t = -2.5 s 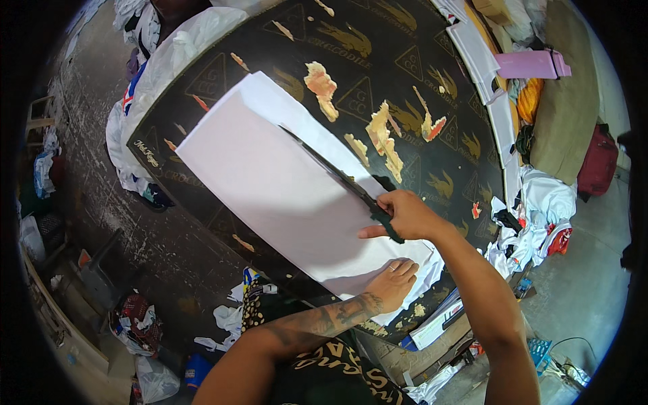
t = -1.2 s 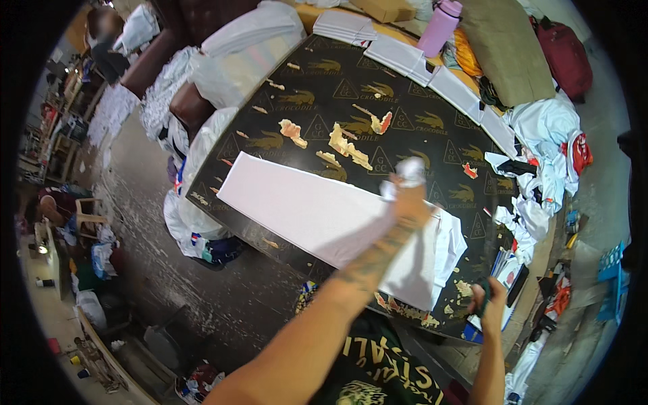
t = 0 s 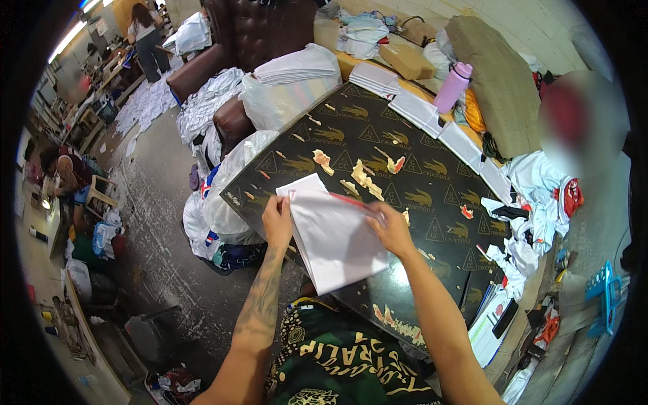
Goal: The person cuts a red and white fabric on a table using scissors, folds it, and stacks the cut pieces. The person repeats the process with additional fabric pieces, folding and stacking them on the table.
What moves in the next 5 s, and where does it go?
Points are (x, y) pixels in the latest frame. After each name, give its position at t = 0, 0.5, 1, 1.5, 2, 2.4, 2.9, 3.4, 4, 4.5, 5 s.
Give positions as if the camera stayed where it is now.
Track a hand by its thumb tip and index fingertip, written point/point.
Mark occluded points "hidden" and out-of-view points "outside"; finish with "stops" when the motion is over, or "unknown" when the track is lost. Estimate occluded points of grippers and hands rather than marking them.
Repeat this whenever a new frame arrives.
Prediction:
white fabric piece: (332, 235) (320, 215) (271, 200) (415, 157) (396, 200) (389, 202) (427, 183) (440, 207) (471, 228) stops
stack of folded white fabric panels: (461, 145) (461, 145) (461, 145) (461, 145) (461, 145) (461, 145) (461, 145) (461, 145) (424, 186) (387, 243) (431, 153)
bunch of white fabric offcuts: (520, 253) (520, 253) (520, 253) (520, 253) (504, 247) (498, 243) (531, 258) hidden hidden hidden hidden
left hand: (286, 195)/(285, 198) (296, 227)/(293, 225) (263, 185)/(247, 175) (408, 143)/(406, 133) (408, 192)/(401, 176) (394, 193)/(389, 176) (434, 176)/(424, 163) (413, 177)/(412, 167) (406, 206)/(407, 203) (372, 221)/(384, 210) (387, 174)/(392, 168)
right hand: (370, 225)/(374, 212) (356, 219)/(358, 216) (396, 357)/(418, 347) (477, 264)/(497, 263) (500, 267)/(505, 265) (493, 257)/(513, 245) (518, 255)/(523, 254) (475, 180)/(479, 180) (457, 238)/(467, 224) (414, 245)/(416, 237) (453, 210)/(454, 204)

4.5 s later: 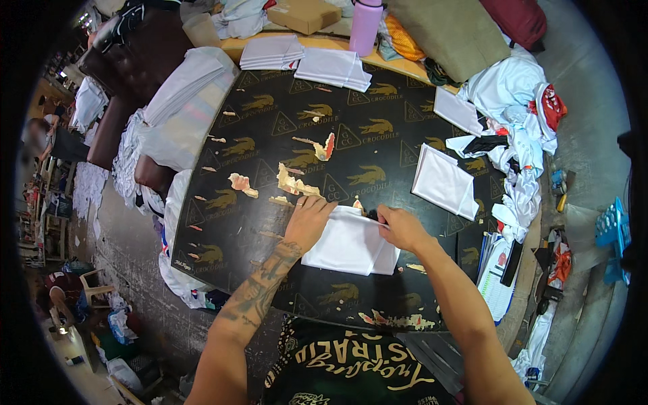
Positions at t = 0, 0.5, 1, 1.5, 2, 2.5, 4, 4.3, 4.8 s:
white fabric piece: (443, 181) (443, 181) (443, 181) (443, 181) (444, 182) (445, 183) (445, 183) (419, 218) (366, 296)
stack of folded white fabric panels: (349, 243) (352, 138) (356, 230) (358, 232) (357, 232) (356, 229) (405, 86) stops
left hand: (325, 222)/(333, 205) (304, 191)/(307, 183) (314, 217)/(307, 202) (321, 199)/(323, 175) (406, 200)/(409, 187) (319, 287)/(319, 280) (408, 124)/(411, 111) (388, 246)/(395, 224) (334, 277)/(336, 269)
right hand: (381, 231)/(381, 220) (409, 197)/(407, 191) (382, 291)/(381, 282) (373, 292)/(376, 281) (444, 212)/(448, 207) (378, 290)/(381, 279) (387, 258)/(409, 239) (418, 248)/(436, 232) (390, 275)/(393, 267)

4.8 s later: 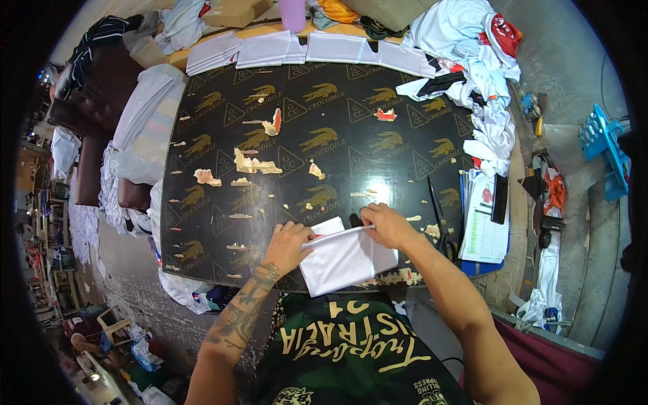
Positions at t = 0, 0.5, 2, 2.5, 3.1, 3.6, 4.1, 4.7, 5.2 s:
white fabric piece: (344, 258) (305, 92) (323, 181) (327, 167) (347, 16) (338, 48) stops
left hand: (311, 246)/(310, 238) (248, 144)/(252, 128) (297, 235)/(293, 232) (299, 182)/(285, 174) (330, 17)/(326, 9) (318, 58)/(314, 38) (334, 66)/(339, 59) (340, 156)/(328, 132) (342, 157)/(329, 132)
right hand: (367, 233)/(368, 224) (382, 123)/(374, 114) (366, 219)/(365, 214) (384, 172)/(403, 158) (374, 193)/(394, 173) (372, 194)/(395, 175) (367, 192)/(390, 171) (372, 181)/(387, 162) (428, 228)/(434, 235)

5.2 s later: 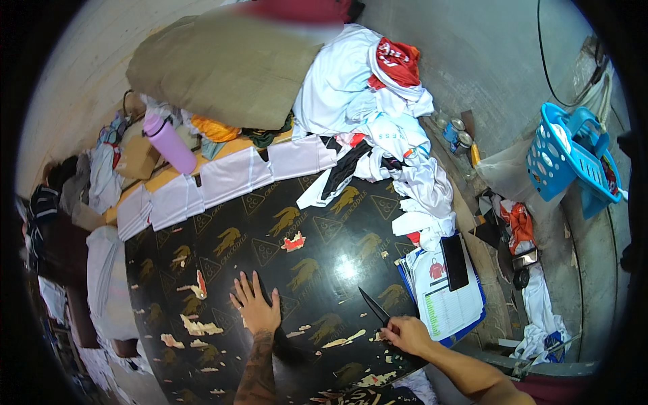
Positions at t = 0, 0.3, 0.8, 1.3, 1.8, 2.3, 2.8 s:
large dark scissors: (388, 320) (388, 321) (389, 324) (389, 324) (401, 325) (409, 357) outside
black and white fabric scrap: (335, 177) (335, 177) (372, 152) (371, 162) (371, 162) (371, 162) hidden
left hand: (274, 292)/(252, 273) (275, 290)/(253, 272) (276, 298)/(253, 277) (277, 294)/(254, 274) (287, 302)/(273, 279) (184, 395)/(169, 394) (319, 392)/(318, 378)
right hand: (381, 329)/(391, 332) (357, 286)/(364, 285) (380, 172)/(374, 165) (385, 210)/(379, 192) (412, 346)/(414, 329) (403, 367)/(411, 363) outside

